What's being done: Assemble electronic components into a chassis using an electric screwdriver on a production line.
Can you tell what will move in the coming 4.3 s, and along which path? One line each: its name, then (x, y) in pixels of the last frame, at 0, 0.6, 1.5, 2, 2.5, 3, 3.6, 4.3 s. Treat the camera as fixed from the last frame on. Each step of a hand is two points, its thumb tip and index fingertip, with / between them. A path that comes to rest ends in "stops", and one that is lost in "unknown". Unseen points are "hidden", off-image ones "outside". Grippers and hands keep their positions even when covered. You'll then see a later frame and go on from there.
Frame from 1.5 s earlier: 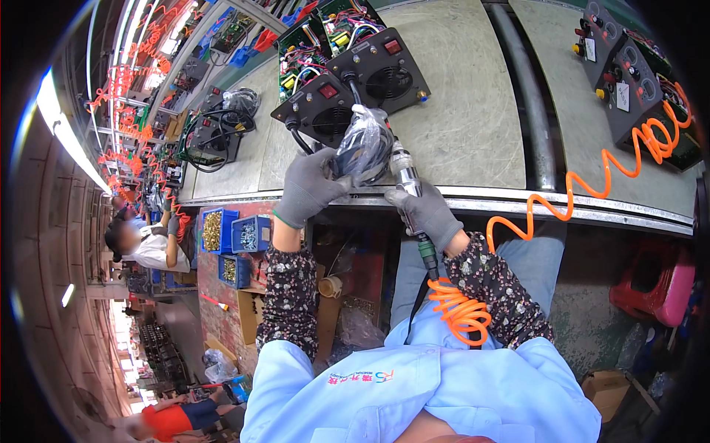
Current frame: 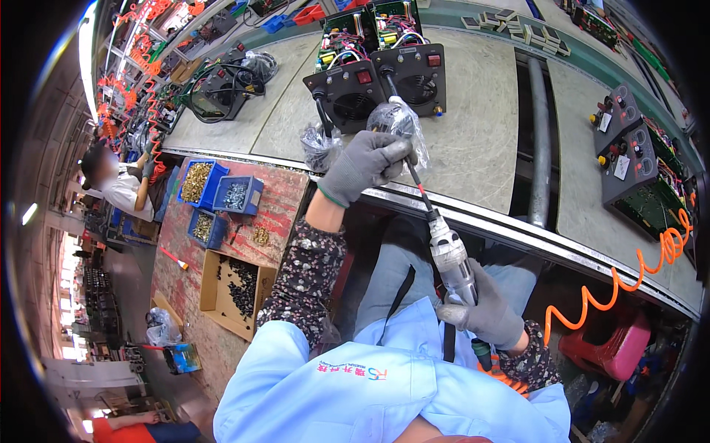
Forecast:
silver power screwdriver: (450, 257) (454, 190) (450, 178) (449, 176) (452, 223) (445, 231) (437, 240) (434, 239)
left hand: (407, 141)/(413, 161) (369, 136)/(385, 141) (328, 167)/(341, 157) (330, 164)/(346, 172) (365, 126)/(381, 129) (383, 125)/(396, 121) (380, 120)/(392, 119) (380, 114)/(387, 119)
right hand: (441, 316)/(448, 272) (436, 209)/(445, 208) (432, 190)/(441, 191) (434, 180)/(439, 186) (444, 269)/(441, 233) (434, 283)/(436, 238) (427, 292)/(428, 250) (426, 292)/(423, 251)

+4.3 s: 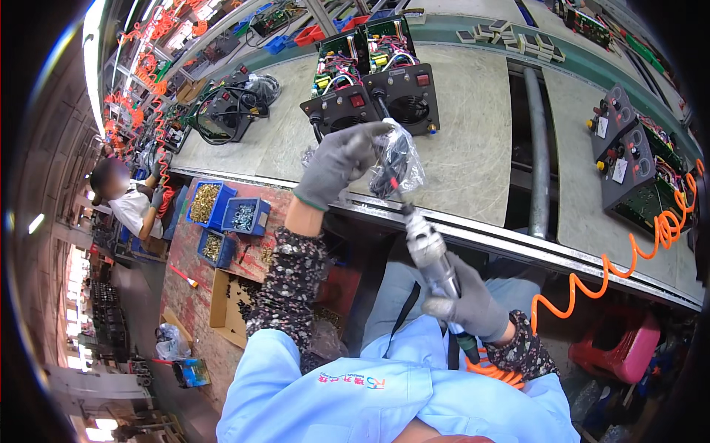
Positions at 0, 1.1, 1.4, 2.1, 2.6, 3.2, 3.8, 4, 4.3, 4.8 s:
silver power screwdriver: (433, 260) (405, 190) (404, 188) (397, 185) (492, 201) (416, 209) (407, 201) (407, 200) (406, 200) (395, 196)
power cord in plastic bag: (396, 161) (352, 143) (352, 144) (361, 144) (419, 150) (382, 146) stops
left hand: (376, 142)/(384, 145) (322, 155)/(324, 136) (324, 155)/(324, 137) (340, 164)/(338, 141) (440, 192)/(427, 170) (416, 258)/(426, 252) (400, 243)/(414, 255) (399, 243)/(411, 254) (398, 242)/(409, 254) (384, 246)/(391, 254)
right hand: (425, 311)/(423, 271) (384, 207)/(397, 205) (384, 206)/(396, 206) (380, 192)/(384, 198) (481, 236)/(474, 212) (421, 231)/(407, 214) (406, 212)/(399, 214) (406, 212)/(398, 215) (406, 212)/(399, 221) (423, 191)/(378, 201)

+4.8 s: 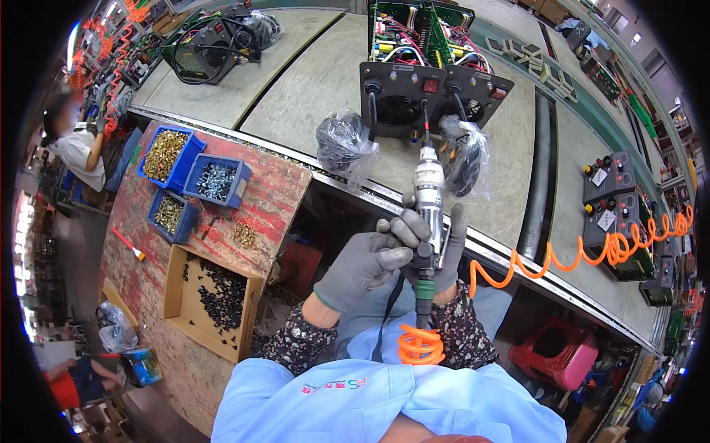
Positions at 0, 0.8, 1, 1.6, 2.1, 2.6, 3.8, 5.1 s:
silver power screwdriver: (428, 199) (433, 229) (441, 240) (484, 192) (484, 190) (482, 191) (484, 189) (450, 293)
left hand: (405, 251)/(404, 258) (382, 150)/(392, 152) (401, 141)/(413, 147) (384, 175)/(383, 173) (385, 179)/(385, 178) (385, 179)/(386, 178) (385, 181)/(385, 180) (391, 182)/(408, 193)
right hand: (460, 203)/(406, 200) (446, 249)/(412, 243) (453, 262)/(421, 250) (487, 198)/(467, 202) (490, 196)/(467, 200) (497, 197)/(464, 196) (501, 196)/(470, 196) (469, 313)/(438, 305)

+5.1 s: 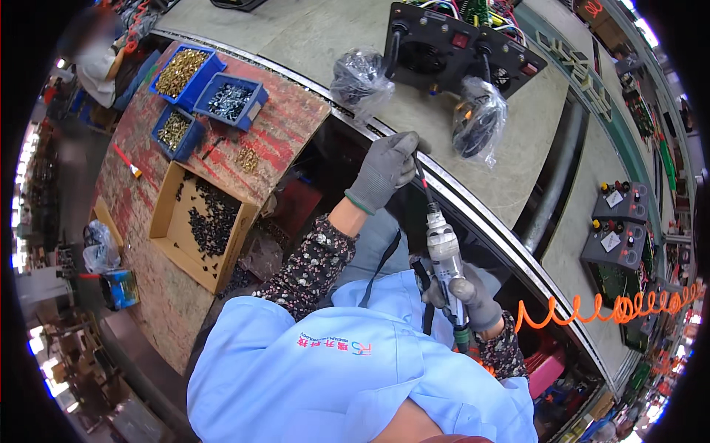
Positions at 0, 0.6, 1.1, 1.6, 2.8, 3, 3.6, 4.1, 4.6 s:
silver power screwdriver: (446, 260) (462, 270) (460, 257) (451, 248) (441, 263) (436, 257) (427, 252) (432, 264) (439, 182)
left hand: (412, 133)/(427, 149) (419, 149)/(412, 138) (357, 92)/(341, 87) (350, 146)/(357, 140) (397, 130)/(404, 138) (388, 117)/(398, 116) (398, 116)/(408, 115) (402, 131)/(403, 138) (397, 120)/(409, 122)
right hand: (462, 286)/(430, 271) (474, 284)/(449, 276) (481, 251)/(450, 255) (460, 249)/(445, 247) (438, 291)/(430, 268) (428, 294)/(426, 266) (415, 292)/(415, 260) (422, 302)/(419, 273) (422, 201)/(420, 196)

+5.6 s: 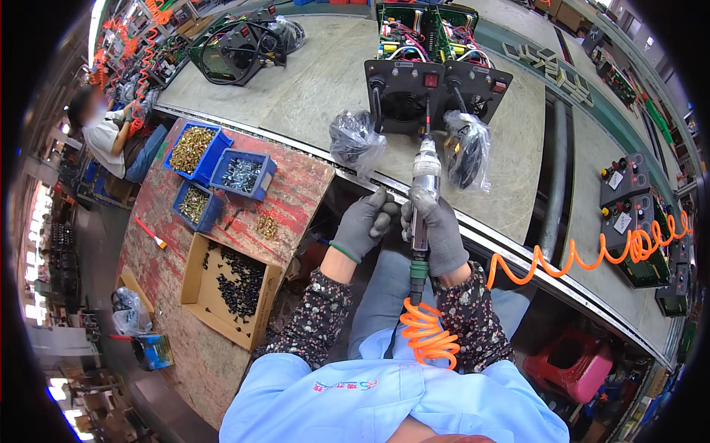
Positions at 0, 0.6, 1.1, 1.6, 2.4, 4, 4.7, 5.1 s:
silver power screwdriver: (424, 190) (411, 268) (434, 290) (481, 230) (486, 194) (594, 331) (616, 322) (590, 356)
grey conveyor pallet: (599, 244) (599, 244) (599, 244) (599, 244) (599, 244) (599, 244) (599, 244) (612, 270)
left hand: (379, 190)/(390, 200) (368, 155)/(375, 153) (399, 191)/(399, 190) (429, 166)/(430, 172) (427, 175)/(424, 175) (226, 181)/(226, 172) (239, 210)/(225, 189) (569, 269)/(576, 241)
right hand: (417, 190)/(408, 200) (414, 304)/(416, 289) (438, 342)/(431, 305) (472, 271)/(471, 256) (477, 213)/(475, 213) (587, 314)/(598, 306) (612, 319)/(615, 326) (586, 358)/(590, 355)

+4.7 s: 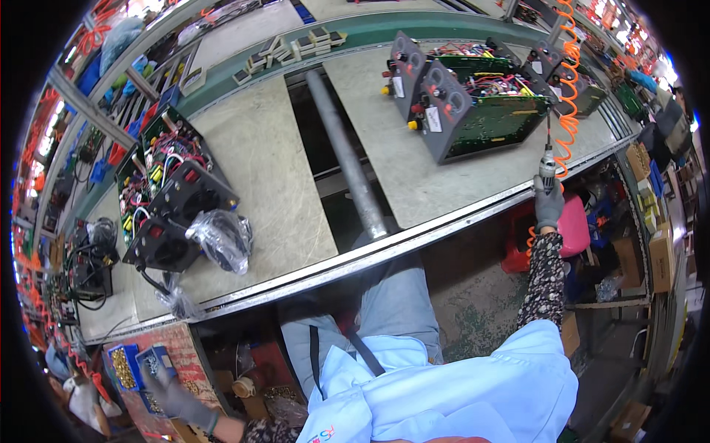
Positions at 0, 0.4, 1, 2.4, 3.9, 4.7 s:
silver power screwdriver: (547, 177) (562, 225) (565, 253) (558, 195) stops
grey conveyor pallet: (449, 161) (467, 160) (451, 161) (421, 173) (406, 166) (406, 166)
open chassis with green circuit board: (486, 113) (486, 113) (486, 113) (486, 113) (384, 123) (381, 103)
open chassis with green circuit board: (444, 64) (444, 64) (444, 64) (444, 64) (429, 82) (437, 74)
left hand: (164, 368)/(150, 361) (435, 197)/(420, 167) (419, 206)/(405, 174) (406, 210)/(376, 180) (317, 95)/(313, 95) (437, 169)/(367, 153)
right hand: (537, 181)/(549, 181) (538, 242)/(541, 234) (561, 292)/(564, 263) (541, 189)/(552, 185) (482, 82)/(478, 95) (486, 81)/(484, 97)

